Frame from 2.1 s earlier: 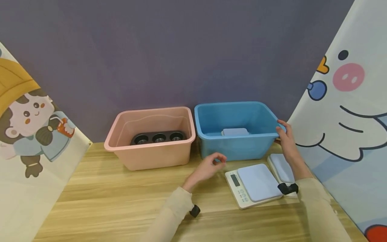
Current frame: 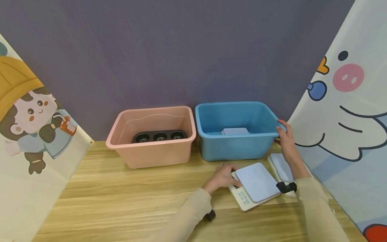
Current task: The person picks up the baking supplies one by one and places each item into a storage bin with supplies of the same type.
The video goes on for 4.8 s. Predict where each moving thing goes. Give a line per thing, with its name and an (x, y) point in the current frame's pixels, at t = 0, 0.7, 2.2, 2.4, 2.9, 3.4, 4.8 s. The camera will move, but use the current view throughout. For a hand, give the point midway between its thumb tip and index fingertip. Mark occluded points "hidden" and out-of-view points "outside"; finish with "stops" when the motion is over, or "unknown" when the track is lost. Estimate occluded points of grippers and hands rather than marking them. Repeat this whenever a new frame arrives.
white digital kitchen scale: (254, 186) (249, 188) (244, 178) (245, 174) (247, 163) (244, 151) (224, 111)
left hand: (243, 179) (238, 181) (236, 169) (235, 165) (236, 153) (231, 142) (212, 107)

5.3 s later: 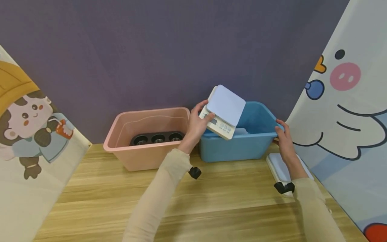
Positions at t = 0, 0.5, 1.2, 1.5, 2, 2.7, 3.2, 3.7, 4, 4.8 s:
white digital kitchen scale: (223, 112) (218, 109) (222, 117) (224, 122) (226, 126) (225, 128) stops
left hand: (212, 106) (209, 105) (218, 112) (222, 118) (222, 124) (225, 124) (233, 123) (249, 131) (259, 139) (273, 161)

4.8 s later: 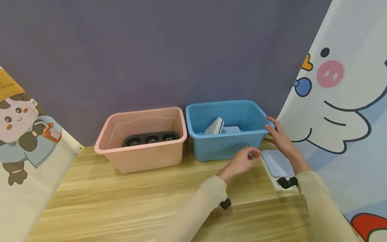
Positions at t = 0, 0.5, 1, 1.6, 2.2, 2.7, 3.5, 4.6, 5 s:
white digital kitchen scale: (279, 169) (279, 169) (280, 169) (279, 170) (265, 181) (257, 183) (249, 185) (251, 193) (245, 190)
left hand: (265, 157) (271, 165) (280, 169) (275, 171) (255, 173) (250, 176) (243, 177) (244, 185) (239, 181)

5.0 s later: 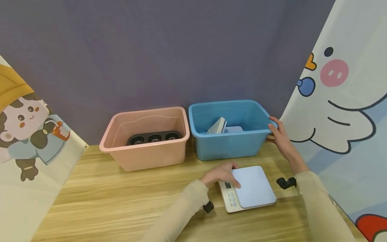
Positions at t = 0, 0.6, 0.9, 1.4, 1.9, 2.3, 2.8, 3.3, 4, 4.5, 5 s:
white digital kitchen scale: (247, 189) (242, 181) (244, 173) (244, 155) (246, 135) (247, 124) (249, 114) (246, 105) (242, 115) (226, 122) (217, 123)
left hand: (242, 180) (240, 169) (241, 162) (238, 144) (239, 125) (239, 114) (241, 105) (237, 98) (238, 110) (222, 119) (215, 122)

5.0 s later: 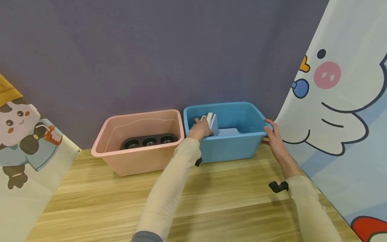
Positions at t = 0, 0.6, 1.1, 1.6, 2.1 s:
white digital kitchen scale: (212, 125) (219, 121) (224, 128) (230, 131) (230, 131)
left hand: (210, 124) (214, 118) (212, 121) (210, 115) unknown

